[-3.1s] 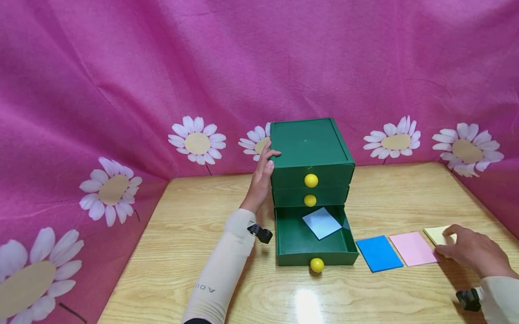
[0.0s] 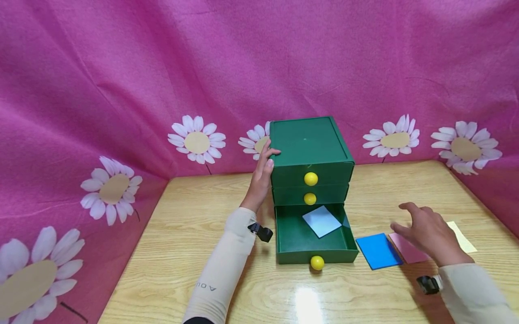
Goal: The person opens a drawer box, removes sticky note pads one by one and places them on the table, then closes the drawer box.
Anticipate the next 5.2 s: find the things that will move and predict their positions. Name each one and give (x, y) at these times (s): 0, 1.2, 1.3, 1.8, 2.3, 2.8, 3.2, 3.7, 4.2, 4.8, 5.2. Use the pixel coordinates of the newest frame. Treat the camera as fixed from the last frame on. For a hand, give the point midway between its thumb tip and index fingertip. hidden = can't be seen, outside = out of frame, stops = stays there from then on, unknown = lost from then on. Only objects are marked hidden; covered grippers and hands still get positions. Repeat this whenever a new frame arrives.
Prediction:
right hand: (392, 215) (343, 213) (340, 215) (325, 220) (320, 220) (319, 219) (318, 220) stops

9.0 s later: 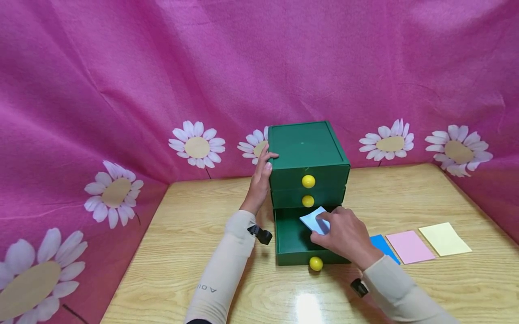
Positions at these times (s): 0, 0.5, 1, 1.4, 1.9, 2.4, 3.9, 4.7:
light blue sticky note pad: (317, 221) (325, 221) (335, 220) (342, 219) (354, 217) (365, 214) (384, 215) (384, 217)
right hand: (317, 223) (325, 224) (334, 222) (342, 221) (352, 218) (361, 215) (377, 216) (378, 218)

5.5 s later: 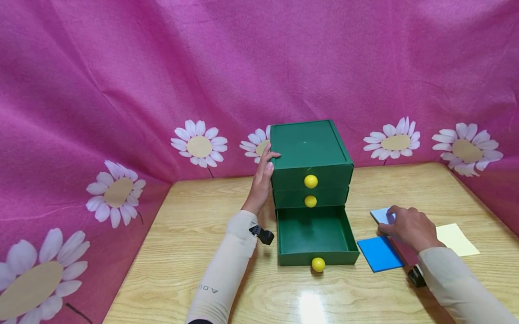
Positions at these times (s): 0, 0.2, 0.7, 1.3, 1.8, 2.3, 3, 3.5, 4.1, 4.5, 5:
right hand: (382, 220) (382, 220) (382, 222) (383, 222) (383, 221) (383, 220) (382, 218) (377, 216) (370, 213) (360, 214) (347, 222)

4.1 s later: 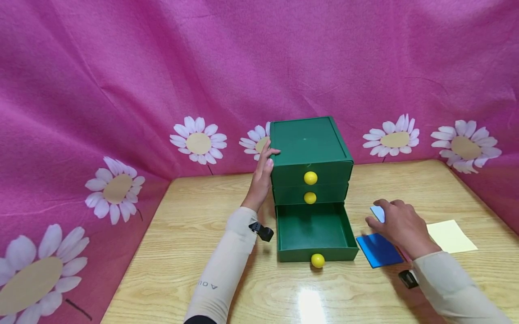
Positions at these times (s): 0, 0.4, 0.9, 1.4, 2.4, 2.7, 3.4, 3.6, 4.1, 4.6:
right hand: (369, 210) (359, 210) (347, 219) (335, 236) (315, 261) (312, 261) (313, 260) (314, 260) (314, 254) (313, 251)

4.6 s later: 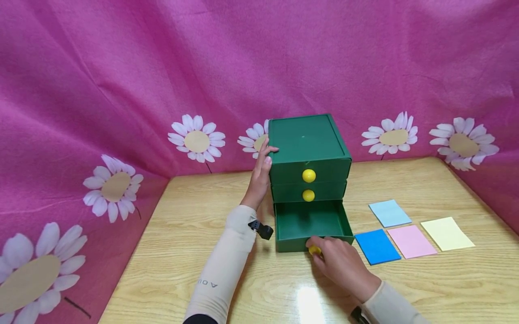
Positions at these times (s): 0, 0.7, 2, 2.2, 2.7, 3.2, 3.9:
green drawer with yellow knob: (313, 229) (312, 225) (309, 214) (308, 213) (308, 211) (308, 209) hidden
right hand: (311, 248) (310, 242) (306, 219) (305, 218) (304, 213) (304, 211) unknown

